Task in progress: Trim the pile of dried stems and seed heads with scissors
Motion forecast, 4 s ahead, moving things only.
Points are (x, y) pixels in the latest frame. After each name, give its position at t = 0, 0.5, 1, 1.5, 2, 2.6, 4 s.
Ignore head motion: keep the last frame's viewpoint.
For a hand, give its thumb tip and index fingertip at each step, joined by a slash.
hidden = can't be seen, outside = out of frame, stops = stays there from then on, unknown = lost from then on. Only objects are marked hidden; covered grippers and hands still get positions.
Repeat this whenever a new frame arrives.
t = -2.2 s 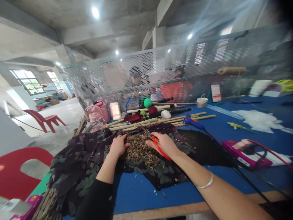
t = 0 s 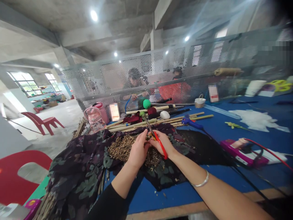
scissors with red and yellow handles: (155, 136) (156, 136) (154, 136) (155, 137) (156, 137) (151, 143) (149, 147)
small bunch of dried seed heads: (148, 139) (148, 141) (148, 142) (147, 141) (146, 141) (137, 140) (138, 139)
left hand: (148, 144)/(147, 130) (150, 143)/(151, 139) (149, 142)/(151, 142) (147, 140)/(151, 140) (147, 141)/(149, 140) (137, 134)/(136, 136) (139, 137)/(140, 138)
right hand: (150, 141)/(148, 135) (148, 139)/(149, 133) (148, 139)/(147, 133) (148, 137)/(148, 133) (148, 139)/(150, 134) (143, 149)/(145, 136) (141, 152)/(142, 143)

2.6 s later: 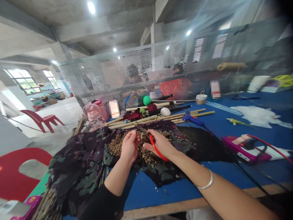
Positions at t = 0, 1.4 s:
right hand: (143, 146)/(145, 133) (141, 149)/(143, 139)

